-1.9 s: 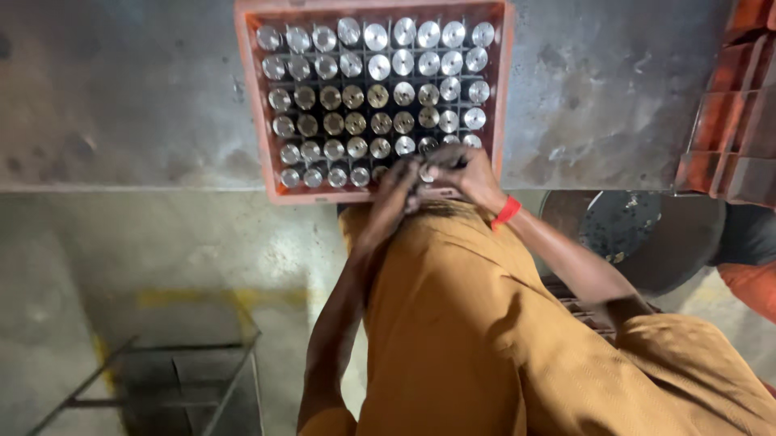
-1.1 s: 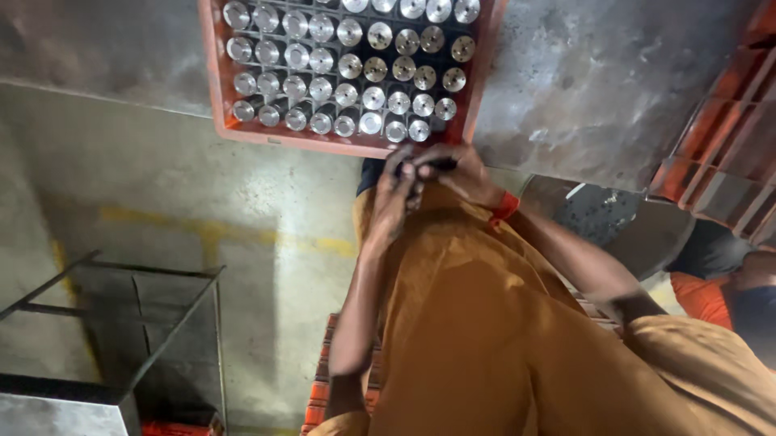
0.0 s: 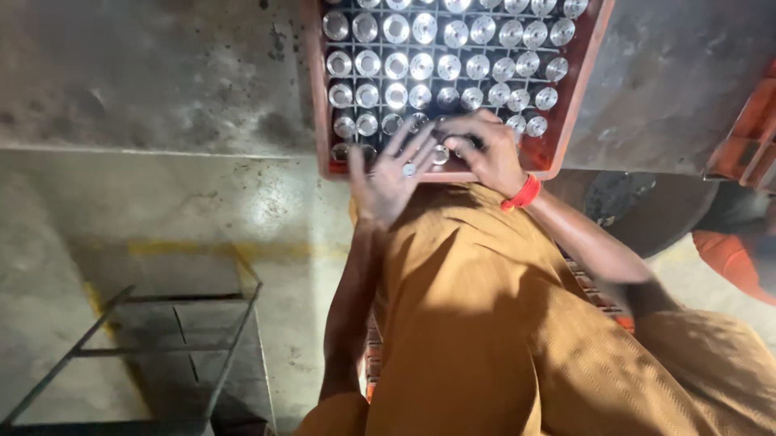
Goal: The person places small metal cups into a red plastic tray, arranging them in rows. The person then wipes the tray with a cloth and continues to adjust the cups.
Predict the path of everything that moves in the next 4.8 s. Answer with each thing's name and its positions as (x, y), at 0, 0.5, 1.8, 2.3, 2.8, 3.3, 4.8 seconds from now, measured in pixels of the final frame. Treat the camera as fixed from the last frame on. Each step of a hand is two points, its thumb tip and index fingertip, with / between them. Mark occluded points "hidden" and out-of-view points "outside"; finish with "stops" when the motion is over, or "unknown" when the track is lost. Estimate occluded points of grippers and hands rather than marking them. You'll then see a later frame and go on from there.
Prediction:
handful of small dark metal discs: (409, 170) (378, 149) hidden hidden hidden hidden hidden
handful of small dark metal discs: hidden hidden hidden hidden outside outside (385, 129)
left hand: (345, 146)/(411, 120) (309, 129)/(381, 95) (293, 126)/(354, 85) (260, 132)/(316, 81) (271, 165)/(319, 98) (357, 190)/(393, 135) (377, 102)/(387, 88)
right hand: (445, 147)/(441, 135) (422, 131)/(431, 121) (441, 27)/(450, 23) unknown

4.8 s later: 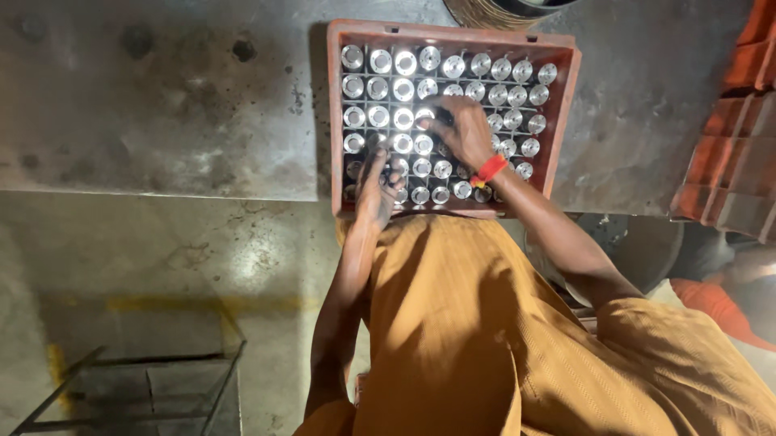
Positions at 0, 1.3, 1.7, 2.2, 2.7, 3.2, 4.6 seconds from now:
handful of small dark metal discs: (388, 177) (376, 233) (386, 196) (393, 186) (378, 178) (402, 183) (392, 202)
left hand: (381, 153)/(389, 142) (360, 215)/(365, 206) (380, 177)/(389, 167) (389, 162)/(398, 156) (373, 160)/(385, 148) (405, 167)/(389, 135) (381, 188)/(394, 179)
right hand: (424, 123)/(428, 106) (421, 122)/(423, 117) (419, 113)/(425, 110) (418, 162)/(419, 153) (435, 80)/(435, 74) (412, 173)/(407, 160) (459, 168)/(461, 159)

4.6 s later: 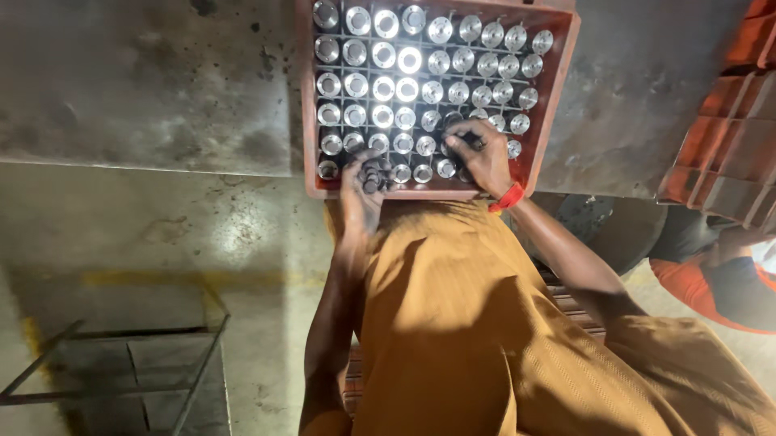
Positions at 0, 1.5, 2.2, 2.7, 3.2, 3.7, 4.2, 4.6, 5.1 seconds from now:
handful of small dark metal discs: (372, 177) (412, 170) (419, 182) (453, 174) (441, 187) (464, 189) (454, 186) (457, 190) (382, 167)
left hand: (360, 162)/(375, 152) (404, 149)/(416, 144) (409, 159)/(418, 159) (461, 161)/(463, 149) (432, 164)/(450, 167) (463, 171)/(472, 165) (449, 173)/(456, 161) (460, 171)/(465, 157) (359, 148)/(381, 121)
right hand: (444, 142)/(447, 133) (448, 142)/(449, 128) (458, 148)/(460, 142) (484, 163)/(482, 148) (480, 148)/(484, 137) (504, 168)/(505, 156) (506, 152)/(505, 134) (495, 159)/(489, 149) (431, 124)/(436, 118)

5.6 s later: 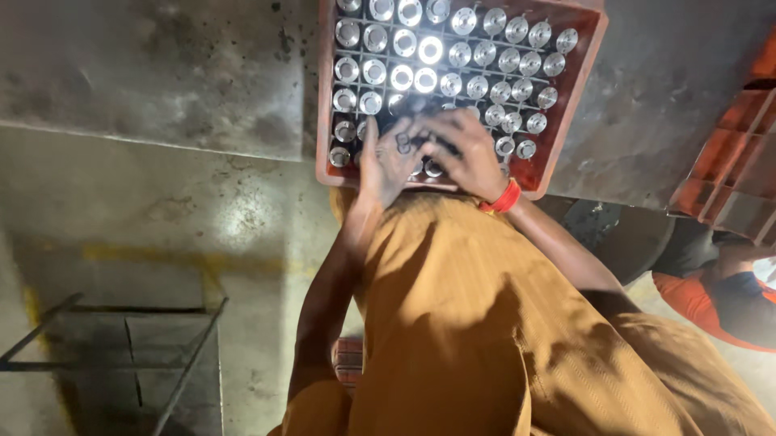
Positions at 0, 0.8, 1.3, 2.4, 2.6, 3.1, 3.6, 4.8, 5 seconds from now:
handful of small dark metal discs: hidden hidden hidden hidden hidden hidden (488, 77) (404, 150) (420, 164)
left hand: (368, 118)/(421, 106) (359, 123)/(410, 106) (358, 123)/(419, 104) (324, 220)/(355, 170) (335, 243)/(359, 195) (361, 272)/(377, 228) (422, 145)/(443, 130) (405, 124)/(414, 130) (422, 139)/(428, 145)
right hand: (428, 145)/(425, 123) (455, 91)/(460, 82) (430, 140)/(428, 122) unknown

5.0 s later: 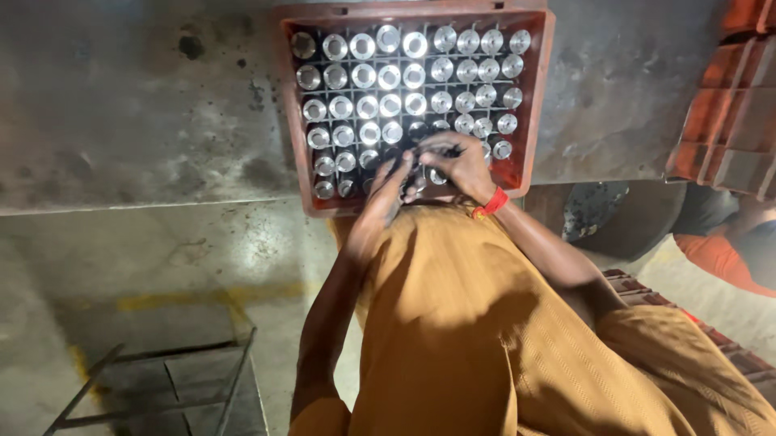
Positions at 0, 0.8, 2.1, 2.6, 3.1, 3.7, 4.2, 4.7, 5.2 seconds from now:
handful of small dark metal discs: (410, 178) (416, 168) (396, 176) (429, 172) (411, 170) (436, 170) (425, 174) (444, 171) (430, 166)
left hand: (407, 154)/(414, 158) (417, 150)/(414, 136) (382, 143)/(402, 149) (423, 148)/(430, 133) (399, 152)/(409, 141) (437, 162)/(431, 141) (415, 149)/(425, 146) (445, 151)/(450, 138) (428, 144)/(436, 129)
right hand: (424, 157)/(422, 143) (432, 149)/(426, 135) (429, 60)/(435, 53) (438, 170)/(431, 156) (456, 26)/(458, 12) (452, 150)/(441, 147) (457, 114)/(461, 107) (461, 137)/(458, 127) (457, 98)/(458, 88)

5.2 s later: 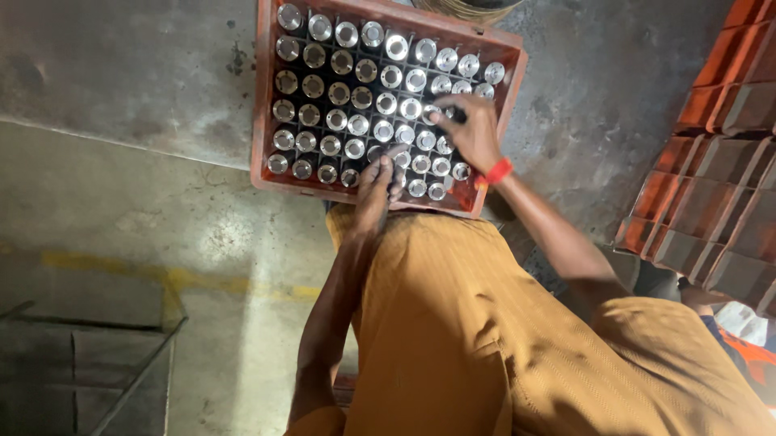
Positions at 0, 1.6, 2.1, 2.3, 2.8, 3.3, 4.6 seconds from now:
handful of small dark metal discs: (392, 179) (354, 166) (345, 169) (343, 180) hidden hidden hidden
handful of small dark metal discs: hidden hidden hidden hidden (389, 148) (391, 175) (375, 186)
left hand: (393, 157)/(405, 146) (350, 138)/(367, 139) (346, 137)/(359, 138) (344, 150)/(356, 150) (367, 142)/(391, 142) (385, 153)/(394, 156) (369, 165)/(379, 168)
right hand: (430, 120)/(433, 112) outside unknown

